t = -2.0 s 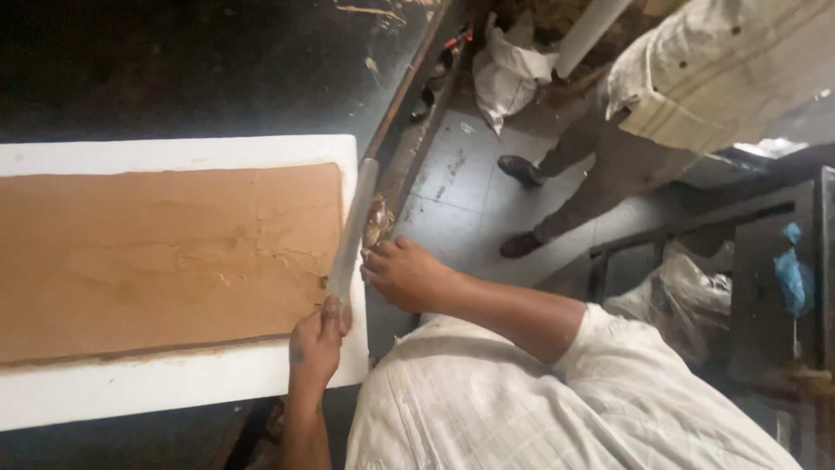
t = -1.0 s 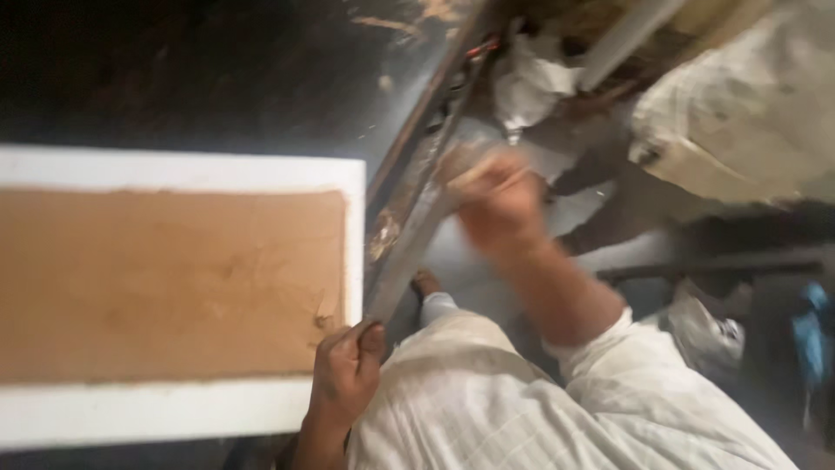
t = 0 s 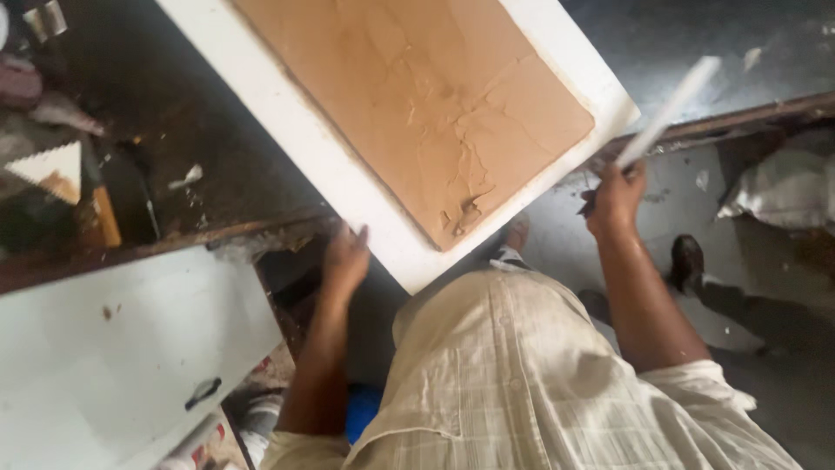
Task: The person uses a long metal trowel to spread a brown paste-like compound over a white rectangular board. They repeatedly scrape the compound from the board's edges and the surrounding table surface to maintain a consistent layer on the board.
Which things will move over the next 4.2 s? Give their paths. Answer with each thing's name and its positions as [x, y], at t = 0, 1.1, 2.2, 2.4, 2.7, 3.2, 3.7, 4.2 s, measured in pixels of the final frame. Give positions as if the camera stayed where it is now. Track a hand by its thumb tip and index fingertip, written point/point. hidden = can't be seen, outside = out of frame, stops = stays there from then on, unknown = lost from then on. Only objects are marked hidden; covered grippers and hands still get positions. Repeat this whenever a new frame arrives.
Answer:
white rectangular board with brown paste layer: [391, 72] [364, 71] stops
short metal palette knife: [665, 114] [671, 52] outside [702, 176] [537, 123] [437, 139] [186, 280] [56, 312]
left hand: [364, 217]/[338, 210] [487, 216]/[480, 202] [644, 275]/[664, 267] [559, 239]/[573, 231] [489, 213]/[493, 201] [431, 218]/[432, 209] [253, 293]/[257, 289] [164, 316]/[172, 306]
right hand: [617, 162]/[634, 147] [649, 110]/[667, 97] outside outside outside [790, 57]/[772, 58] [434, 149]/[430, 158] [302, 228]/[288, 179]

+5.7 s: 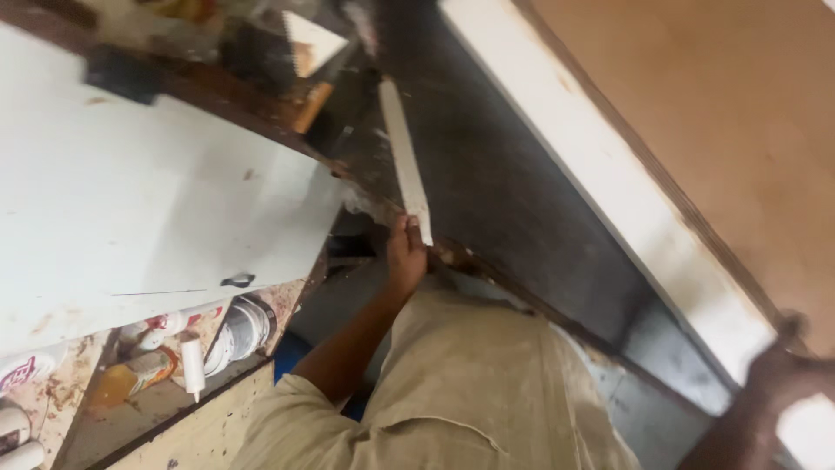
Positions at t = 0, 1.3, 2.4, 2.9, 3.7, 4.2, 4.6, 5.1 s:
white rectangular board with brown paste layer: [718, 144] [718, 144] [718, 144] [667, 133] [645, 118] [610, 85] stops
short metal palette knife: [404, 159] [361, 88] stops
long metal knife with orange handle: [324, 91] [324, 91] [324, 91] [324, 91] [324, 91] [280, 119] [286, 136] [348, 84]
crumpled dark plastic wrapper: hidden [128, 53] [197, 62] stops
left hand: [413, 222]/[415, 218] [147, 96]/[121, 91] [304, 122]/[276, 93] [399, 42]/[400, 30] [315, 148]/[284, 119] [291, 157]/[277, 154] [303, 185]/[315, 192] [345, 242]/[323, 223]
right hand: [768, 322]/outside [177, 11]/[180, 33] [472, 168]/[488, 159] [657, 322]/[677, 343] [769, 290]/[795, 285] [668, 240]/[713, 224] [545, 217]/[571, 198] [350, 209]/[350, 197]

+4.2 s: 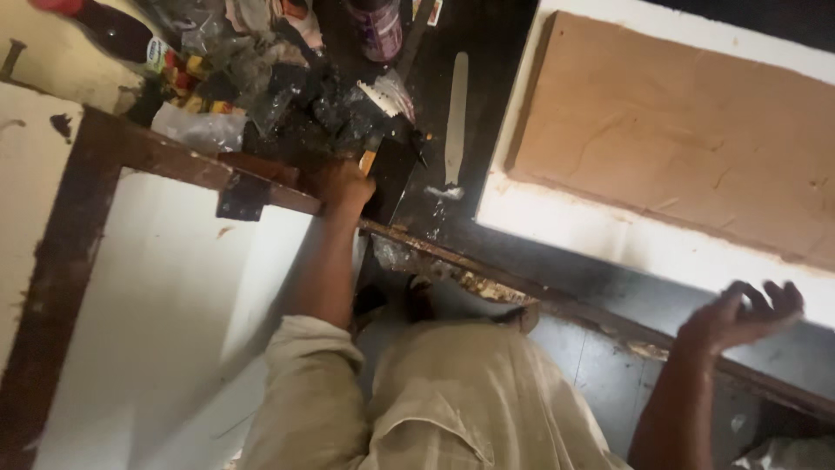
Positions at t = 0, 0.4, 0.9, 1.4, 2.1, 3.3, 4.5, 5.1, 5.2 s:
white rectangular board with brown paste layer: [705, 144] [705, 144] [705, 144] [705, 144] [705, 144] [783, 320] [773, 321] [772, 334] [772, 332]
long metal knife with orange handle: [374, 144] [376, 173] [471, 177] [478, 121] [451, 18] outside [654, 267] [660, 264] [665, 265]
crumpled dark plastic wrapper: [350, 115] [350, 115] [350, 115] [350, 115] [297, 79] [361, 204] stops
left hand: [372, 179]/[358, 175] [390, 208]/[399, 216] [444, 271]/[426, 250] [400, 158]/[357, 123] [282, 87]/[295, 101] [514, 290]/[501, 260] [531, 316]/[524, 289] stops
right hand: [739, 300]/[789, 291] [628, 266]/[658, 251] [456, 240]/[455, 229] [495, 180]/[496, 175] [479, 106]/[481, 95] [745, 417]/[750, 415] [570, 345]/[601, 335] [574, 331]/[594, 330] [578, 331]/[597, 331]

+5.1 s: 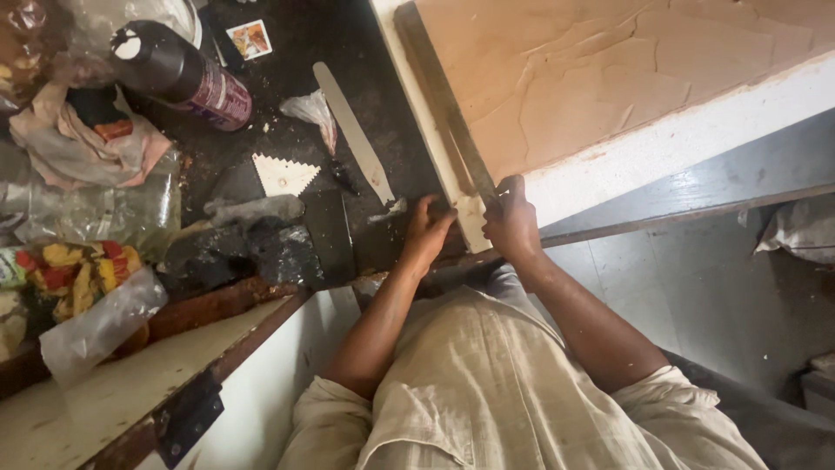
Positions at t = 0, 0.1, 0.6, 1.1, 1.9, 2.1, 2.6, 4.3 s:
white rectangular board with brown paste layer: [633, 65] [632, 64] [669, 56] [483, 25] stops
long metal knife with orange handle: [450, 115] [454, 112] [526, 91] [588, 47] outside outside outside outside
left hand: [454, 213]/[439, 198] [455, 211]/[439, 197] [477, 219]/[450, 200] [565, 213]/[558, 200] [618, 143]/[614, 130] [606, 131]/[597, 120] [624, 128]/[610, 113] [726, 123]/[724, 100]
right hand: [488, 204]/[502, 190] [492, 201]/[505, 188] [557, 179]/[572, 165] [622, 131]/[639, 115] [749, 43]/[776, 19] [768, 35]/[793, 14] outside outside

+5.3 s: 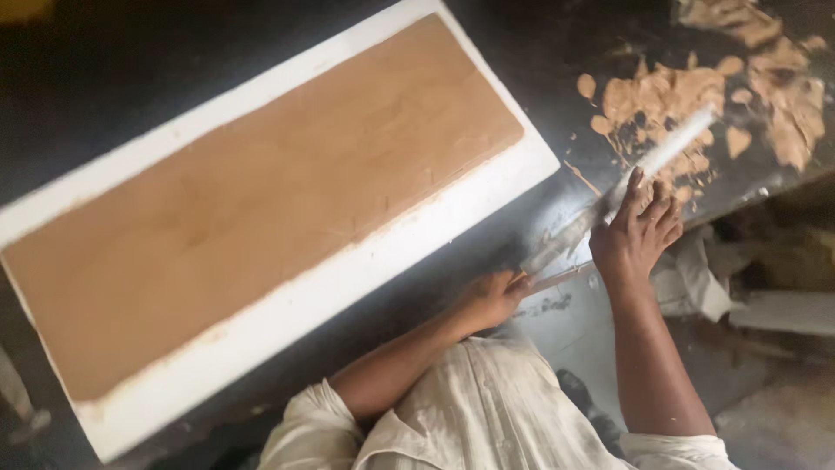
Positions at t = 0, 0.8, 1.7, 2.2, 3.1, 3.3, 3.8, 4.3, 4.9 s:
long metal knife with orange handle: [616, 196] [493, 129] [565, 152] [473, 111] [493, 108] [602, 129] [499, 156] [500, 63] [475, 78]
left hand: [531, 278]/[520, 284] [483, 239]/[491, 269] [465, 289]/[462, 280] [447, 280]/[418, 257] [493, 263]/[497, 260] [486, 281]/[478, 283] [435, 281]/[437, 273] [430, 260]/[392, 228] [428, 265]/[394, 233]
right hand: [603, 215]/[642, 166] [520, 159]/[522, 138] [711, 160]/[714, 149] [498, 185]/[506, 156] [496, 189]/[494, 188] [581, 184]/[592, 199] [597, 171]/[591, 153] [526, 145]/[531, 127] [512, 148]/[514, 132]

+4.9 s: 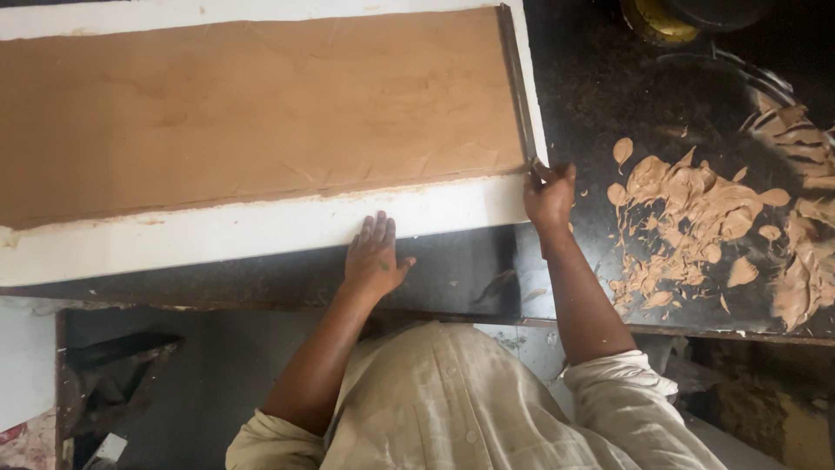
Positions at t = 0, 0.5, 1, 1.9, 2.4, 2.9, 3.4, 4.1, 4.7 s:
long metal knife with orange handle: [519, 98] [499, 97] [435, 101] [286, 107] [169, 142] [278, 137] [577, 263] [584, 180] [543, 172]
left hand: [412, 263]/[388, 219] [407, 263]/[386, 221] [404, 267]/[385, 224] [347, 288]/[329, 252] [315, 299]/[305, 267] [332, 277]/[346, 278] [414, 314]/[404, 311] [456, 305]/[455, 258] [402, 270]/[405, 228]
right hand: [529, 177]/[536, 163] [512, 176]/[517, 161] [457, 177]/[460, 162] [342, 177]/[336, 161] [253, 212]/[244, 197] [305, 228]/[302, 229] unknown

